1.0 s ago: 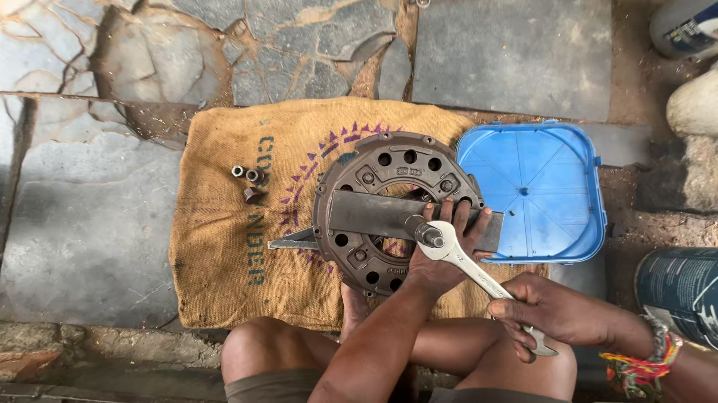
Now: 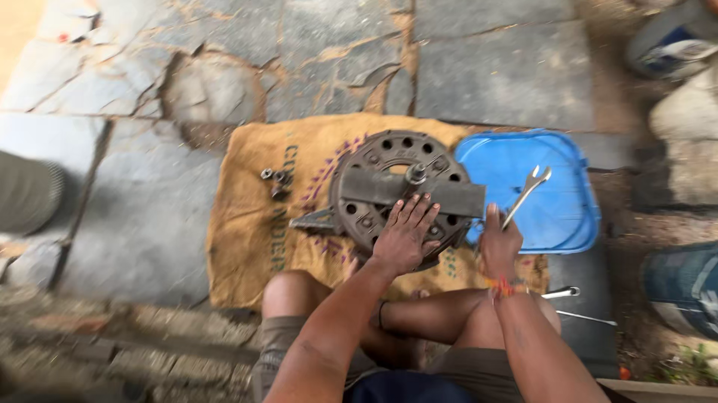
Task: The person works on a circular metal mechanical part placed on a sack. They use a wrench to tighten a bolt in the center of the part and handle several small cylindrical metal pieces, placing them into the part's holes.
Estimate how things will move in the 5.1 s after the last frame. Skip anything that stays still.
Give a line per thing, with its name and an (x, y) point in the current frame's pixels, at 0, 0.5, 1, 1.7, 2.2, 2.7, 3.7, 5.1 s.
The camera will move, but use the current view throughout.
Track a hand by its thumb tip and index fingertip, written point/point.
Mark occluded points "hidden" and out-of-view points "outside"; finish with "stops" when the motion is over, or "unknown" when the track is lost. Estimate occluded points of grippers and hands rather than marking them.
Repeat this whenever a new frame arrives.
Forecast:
large silver open-ended wrench: (513, 210) (502, 200) (484, 221) (489, 184) (477, 191) (488, 178) (472, 198) (491, 282)
round metal clutch plate with bolted crossbar: (406, 195) (405, 199) (402, 198) (403, 202) (390, 208) (378, 191) (389, 203) (389, 227)
left hand: (437, 245)/(434, 205) (352, 183)/(338, 178) (370, 179)/(356, 149) (373, 215)/(345, 181) (364, 219)/(333, 184) (327, 212)/(341, 225) (310, 235)/(304, 234) (295, 280)/(287, 265)
right hand: (488, 210)/(486, 218) (471, 204)/(475, 203) (456, 227)/(459, 229) (465, 193)/(468, 189) (457, 193)/(459, 199) (469, 175)/(473, 183) (450, 195)/(453, 201) (496, 303)/(480, 293)

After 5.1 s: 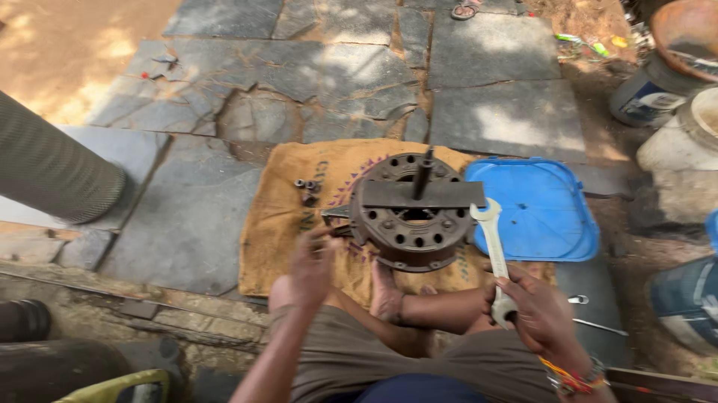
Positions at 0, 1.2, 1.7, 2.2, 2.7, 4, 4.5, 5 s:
large silver open-ended wrench: (497, 261) (498, 295) (465, 237) (449, 228) (443, 231) (457, 227) (441, 240) (488, 248)
round metal clutch plate with bolted crossbar: (413, 208) (420, 203) (407, 209) (406, 207) (404, 212) (409, 202) (410, 199) (404, 197)
left hand: (333, 244)/(327, 232) (407, 234)/(387, 198) (429, 203)/(420, 197) (431, 211)/(414, 181) (478, 231)/(476, 193) (478, 225)/(479, 192) (478, 221)/(479, 187) (459, 232)/(467, 199)
right hand: (501, 277)/(488, 272) (494, 313)/(487, 294) (475, 253)/(461, 244) (457, 245)/(450, 252) (451, 247)/(447, 262) (459, 239)/(468, 251) (434, 256)/(437, 276) (481, 261)/(475, 285)

